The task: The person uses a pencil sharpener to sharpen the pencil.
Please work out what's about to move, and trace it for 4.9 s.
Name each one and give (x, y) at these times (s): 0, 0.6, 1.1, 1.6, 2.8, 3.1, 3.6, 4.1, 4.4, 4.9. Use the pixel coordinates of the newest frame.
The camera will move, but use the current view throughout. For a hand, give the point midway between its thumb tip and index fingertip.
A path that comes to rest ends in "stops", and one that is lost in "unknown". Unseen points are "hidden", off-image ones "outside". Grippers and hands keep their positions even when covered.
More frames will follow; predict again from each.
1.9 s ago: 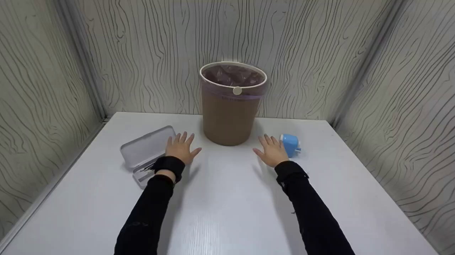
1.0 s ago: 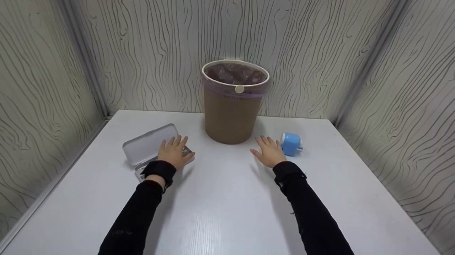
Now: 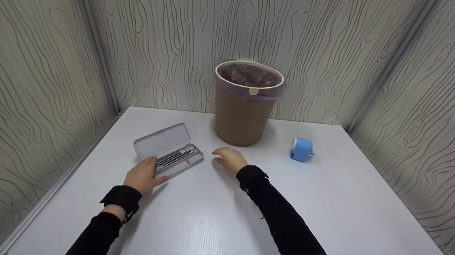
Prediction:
wooden pencil: hidden (174, 160) (173, 161) (173, 161) (172, 162) (173, 160) (182, 149) (196, 146) (207, 146) (217, 152)
left hand: (168, 173) (167, 175) (167, 175) (167, 176) (167, 176) (166, 176) (167, 175) (184, 165) (204, 157) (225, 158)
right hand: (220, 163) (196, 164) (192, 161) (190, 159) (192, 160) (195, 157) (199, 156) (208, 159) (215, 161) (222, 166)

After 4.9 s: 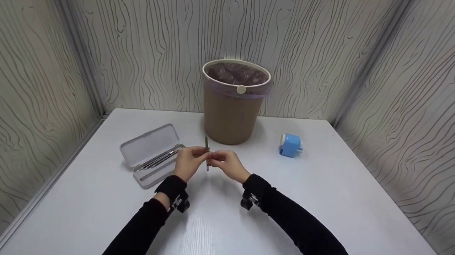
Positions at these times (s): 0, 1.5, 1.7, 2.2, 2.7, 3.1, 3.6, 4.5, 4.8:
wooden pencil: (207, 152) (215, 159) (215, 163) (222, 166) (221, 165) (223, 166) stops
left hand: (215, 157) (216, 170) (213, 171) (218, 172) (217, 175) (217, 174) (220, 175) stops
right hand: (212, 166) (236, 167) (238, 166) (235, 172) (238, 172) (242, 174) (250, 173) (295, 147) (296, 148)

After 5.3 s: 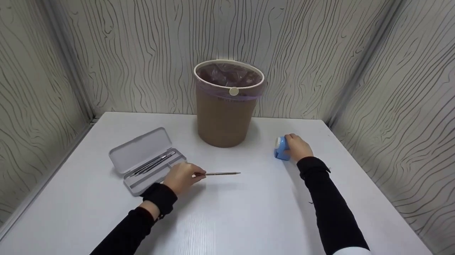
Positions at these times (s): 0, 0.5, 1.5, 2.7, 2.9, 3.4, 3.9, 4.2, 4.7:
blue hand-crank pencil sharpener: (283, 148) (274, 155) (250, 180) stops
right hand: (290, 151) (283, 157) (257, 183) stops

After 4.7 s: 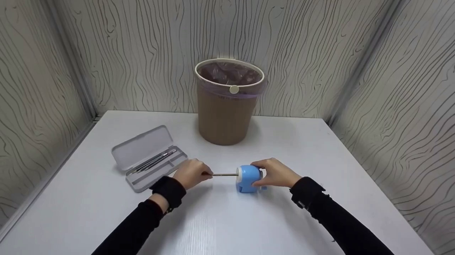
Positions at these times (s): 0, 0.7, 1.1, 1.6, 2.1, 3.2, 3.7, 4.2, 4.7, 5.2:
wooden pencil: (223, 175) (223, 174) (224, 174) (225, 175) (225, 175) (234, 176) (233, 175) (227, 175) (218, 175) (219, 175)
blue hand-crank pencil sharpener: (248, 178) (248, 178) (248, 178) (248, 178) (248, 179) (248, 178) (247, 178) (241, 179) (233, 178) (234, 178)
left hand: (218, 182) (220, 182) (222, 182) (224, 183) (223, 183) (252, 181) (252, 181) (247, 183) (239, 182) (239, 182)

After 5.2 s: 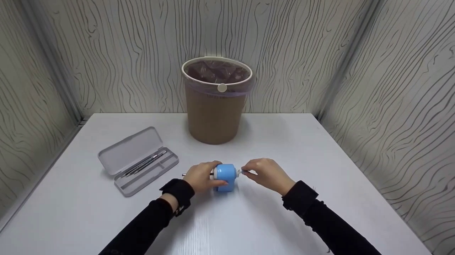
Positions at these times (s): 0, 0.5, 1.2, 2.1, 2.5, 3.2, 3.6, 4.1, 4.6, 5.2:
right hand: (249, 179) (249, 175) (245, 167) (243, 176) (245, 186) (246, 195) (248, 196) (250, 187) (248, 172) (247, 168)

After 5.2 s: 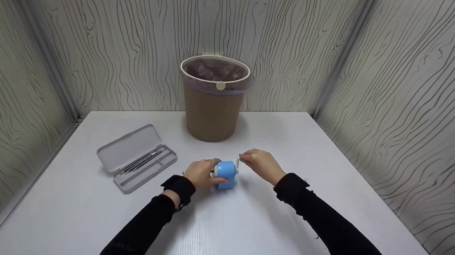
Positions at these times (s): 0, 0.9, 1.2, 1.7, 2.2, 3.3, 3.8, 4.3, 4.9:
right hand: (246, 165) (242, 168) (241, 171) (245, 180) (245, 183) (246, 192) (249, 192) (250, 187) (250, 178)

